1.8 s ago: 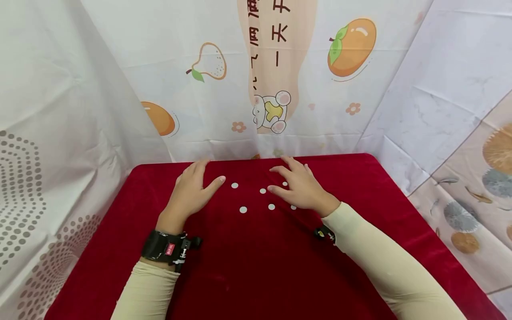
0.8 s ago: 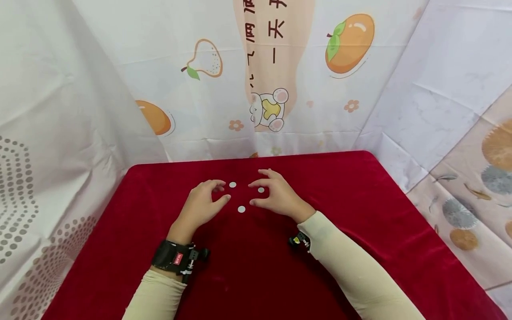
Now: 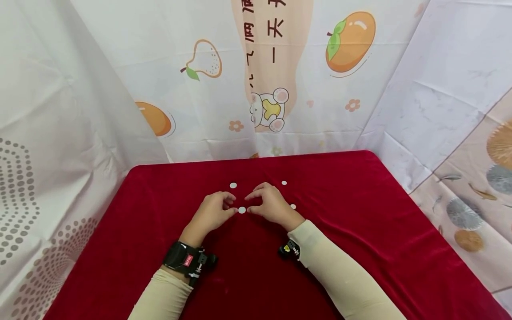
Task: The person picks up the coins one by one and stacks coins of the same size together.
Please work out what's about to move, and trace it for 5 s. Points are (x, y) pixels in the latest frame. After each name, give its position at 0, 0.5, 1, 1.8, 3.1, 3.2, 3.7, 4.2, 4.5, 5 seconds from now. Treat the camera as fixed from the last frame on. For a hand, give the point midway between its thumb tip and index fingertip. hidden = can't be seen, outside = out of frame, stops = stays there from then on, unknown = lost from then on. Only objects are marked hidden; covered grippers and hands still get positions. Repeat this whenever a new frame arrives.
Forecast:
left hand: (234, 206) (237, 211) (237, 212) (237, 214) stops

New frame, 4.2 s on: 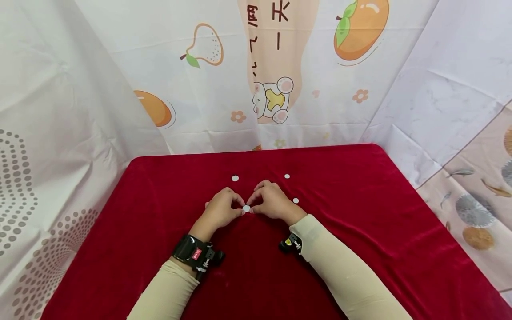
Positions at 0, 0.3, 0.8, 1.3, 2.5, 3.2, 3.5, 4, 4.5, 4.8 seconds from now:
white round coin: (246, 209) (246, 208) (246, 206) (246, 204) (256, 204) (264, 210) (266, 211) (266, 214) (266, 218) (268, 222)
left hand: (242, 212) (242, 212) (242, 210) (242, 207) (251, 207) (260, 213) (262, 215) (262, 218) (262, 222) (262, 225)
right hand: (247, 210) (246, 210) (246, 209) (247, 206) (256, 206) (266, 212) (267, 213) (267, 216) (267, 221) (268, 222)

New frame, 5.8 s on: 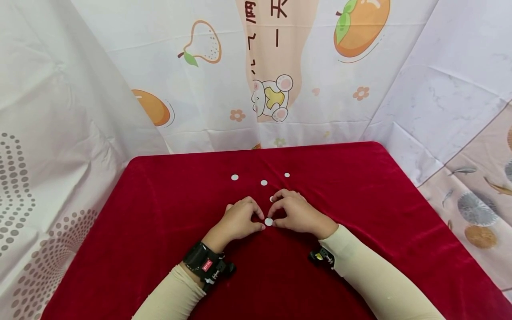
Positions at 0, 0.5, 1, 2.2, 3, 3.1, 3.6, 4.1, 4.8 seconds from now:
left hand: (262, 227) (262, 227) (261, 227) (261, 227) (261, 227) (261, 227) (261, 226) (256, 221) (254, 196)

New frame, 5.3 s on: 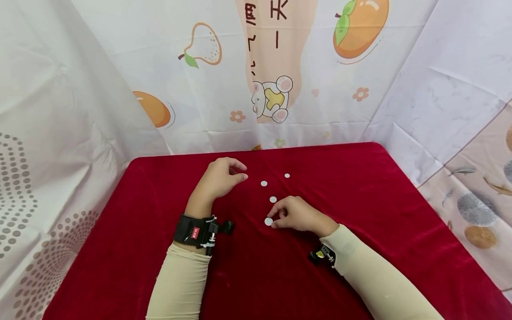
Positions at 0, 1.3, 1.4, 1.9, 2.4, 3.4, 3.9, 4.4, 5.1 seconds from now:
left hand: (243, 174) (235, 177) (235, 179) (236, 181) (235, 183) (236, 183) stops

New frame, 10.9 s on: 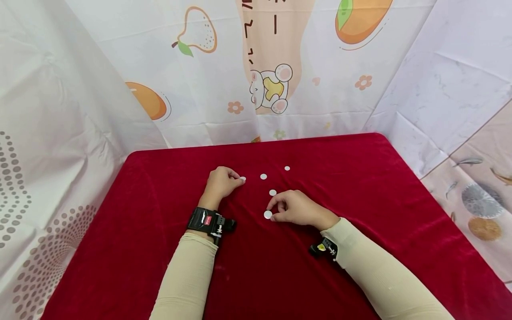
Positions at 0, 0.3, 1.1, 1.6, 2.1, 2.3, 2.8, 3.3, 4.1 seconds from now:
white round coin: (242, 180) (243, 180) (243, 179) (247, 180) (252, 180) (254, 184) (262, 193) (265, 197) (266, 197)
left hand: (239, 181) (240, 181) (240, 180) (244, 182) (248, 183) (251, 187) (258, 195) (261, 199) (262, 200)

